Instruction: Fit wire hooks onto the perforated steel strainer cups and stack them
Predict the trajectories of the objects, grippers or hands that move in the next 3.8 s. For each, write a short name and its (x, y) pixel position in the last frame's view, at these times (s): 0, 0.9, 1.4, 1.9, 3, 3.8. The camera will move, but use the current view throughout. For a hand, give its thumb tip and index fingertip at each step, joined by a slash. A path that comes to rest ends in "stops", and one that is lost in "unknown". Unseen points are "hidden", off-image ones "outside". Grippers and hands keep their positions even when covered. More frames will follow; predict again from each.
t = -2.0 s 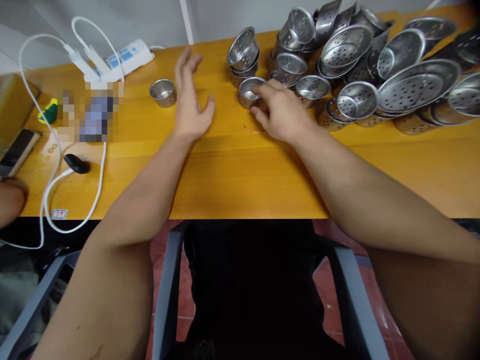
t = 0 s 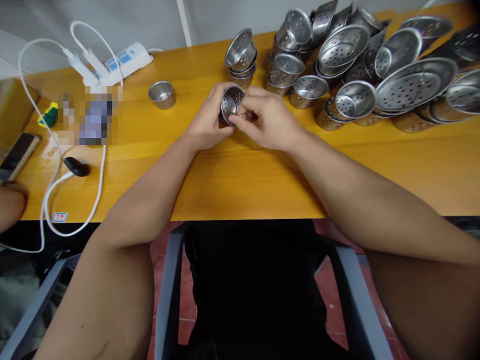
small perforated steel cup: (233, 104) (164, 78) (155, 83) hidden (156, 83) (156, 83)
small perforated steel cup: (287, 69) (287, 69) (287, 69) (287, 69) (235, 109) (238, 107)
left hand: (240, 126)/(238, 96) (173, 92)/(148, 71) (159, 91)/(146, 81) unknown
right hand: (219, 124)/(229, 123) (234, 138)/(247, 132) (234, 138)/(246, 134) (255, 99)/(260, 81) (221, 135)/(221, 129) (230, 119)/(240, 124)

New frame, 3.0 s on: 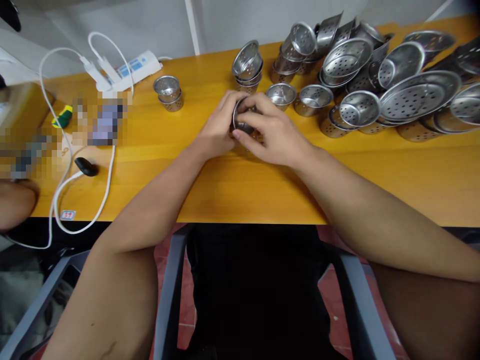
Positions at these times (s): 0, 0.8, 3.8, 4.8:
small perforated steel cup: (241, 115) (244, 113) (152, 74) (152, 74)
small perforated steel cup: (281, 96) (281, 96) (279, 95) (243, 116)
right hand: (227, 139)/(227, 133) (236, 124)/(246, 129) (258, 112)/(266, 96) (231, 138)/(236, 137)

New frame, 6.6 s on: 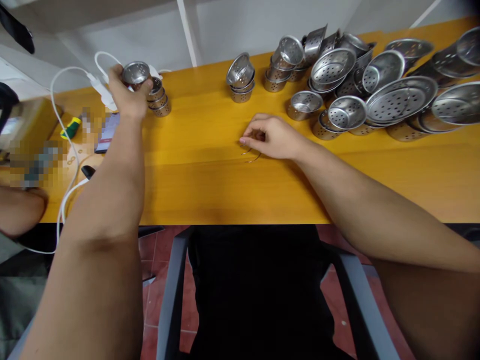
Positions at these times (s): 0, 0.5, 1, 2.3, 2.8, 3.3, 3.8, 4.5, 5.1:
small perforated steel cup: (137, 76) (148, 80) stops
small perforated steel cup: (240, 71) (240, 71) (240, 71) (233, 112) (227, 121) (233, 122) (238, 121) (236, 117) (211, 110)
small perforated steel cup: (241, 88) (241, 88) hidden (228, 126) (223, 136) (225, 133) (228, 132) (226, 131) (220, 133)
left hand: (143, 98)/(117, 66) (156, 95)/(125, 67) (245, 95)/(221, 62) (242, 141)/(237, 105) (244, 142)/(232, 111) (236, 135)/(237, 109) (246, 136)/(241, 109) (242, 138)/(237, 103) (225, 114)/(216, 107)
right hand: (236, 142)/(243, 143) (235, 141)/(244, 143) (236, 133)/(246, 137) (234, 132)/(236, 91) (230, 141)/(230, 127) (230, 139)/(227, 142) (227, 131)/(251, 140) (235, 123)/(254, 136) (232, 146)/(238, 131)

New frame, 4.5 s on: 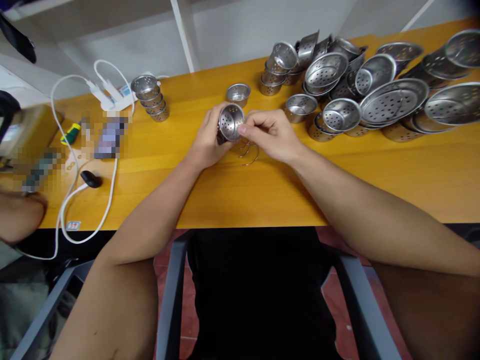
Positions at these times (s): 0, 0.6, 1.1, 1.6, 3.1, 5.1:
small perforated steel cup: (231, 122) (208, 115) (190, 109) (184, 111) (188, 106) (188, 106)
small perforated steel cup: (222, 135) (217, 137) (228, 130) (229, 133) (231, 129) (185, 91)
left hand: (238, 142)/(233, 108) (221, 119)/(213, 111) (208, 112)/(193, 106) (192, 119)/(173, 110) (236, 147)/(236, 114) (202, 95)/(187, 82)
right hand: (230, 128)/(250, 140) (229, 150)/(235, 135) (226, 148)/(234, 140) (226, 148)/(234, 140) (223, 138)/(243, 144) (232, 143)/(238, 144)

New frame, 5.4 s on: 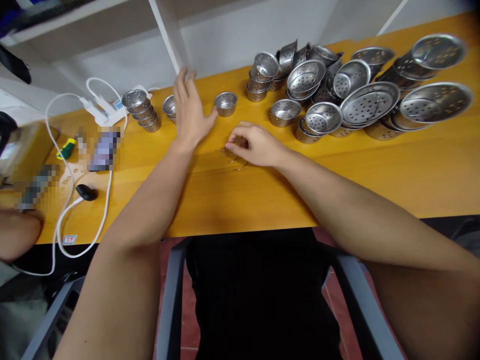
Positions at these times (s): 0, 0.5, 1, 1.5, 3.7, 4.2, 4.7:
small perforated steel cup: (226, 104) (225, 105) (216, 137) (215, 142) (165, 98) (170, 100) (171, 102)
left hand: (215, 109)/(202, 72) (233, 113)/(220, 97) (222, 153)/(221, 132) (222, 159)/(223, 136) (190, 99)/(190, 112) (196, 104)/(200, 115) (203, 115)/(198, 118)
right hand: (222, 148)/(230, 148) (224, 133)/(235, 135) (223, 150)/(220, 145) (227, 153)/(224, 159) (220, 155)/(232, 156) stops

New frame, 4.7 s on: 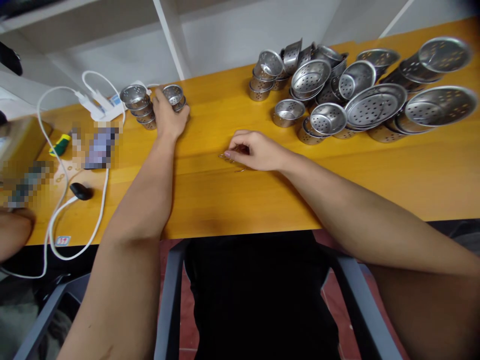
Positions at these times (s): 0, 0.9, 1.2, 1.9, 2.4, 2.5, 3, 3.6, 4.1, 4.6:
small perforated steel cup: (288, 113) (288, 113) (295, 107) (235, 119) (234, 121) (233, 121) (233, 121) (233, 120) (216, 116) (213, 116)
left hand: (205, 112)/(199, 115) (188, 97)/(174, 73) (225, 119)/(224, 103) (242, 143)/(238, 101) (245, 136)/(244, 106) (244, 137)/(242, 109) (245, 135)/(241, 108) (244, 134)/(240, 108) (230, 128)/(218, 108) (226, 123)/(208, 108)
right hand: (220, 156)/(232, 157) (227, 144)/(231, 142) (248, 128)/(267, 98) (227, 137)/(230, 133) (224, 136)/(237, 140) (224, 137)/(238, 140) (227, 133)/(242, 139) (229, 131)/(242, 135) (226, 160)/(242, 155) (234, 133)/(239, 127)

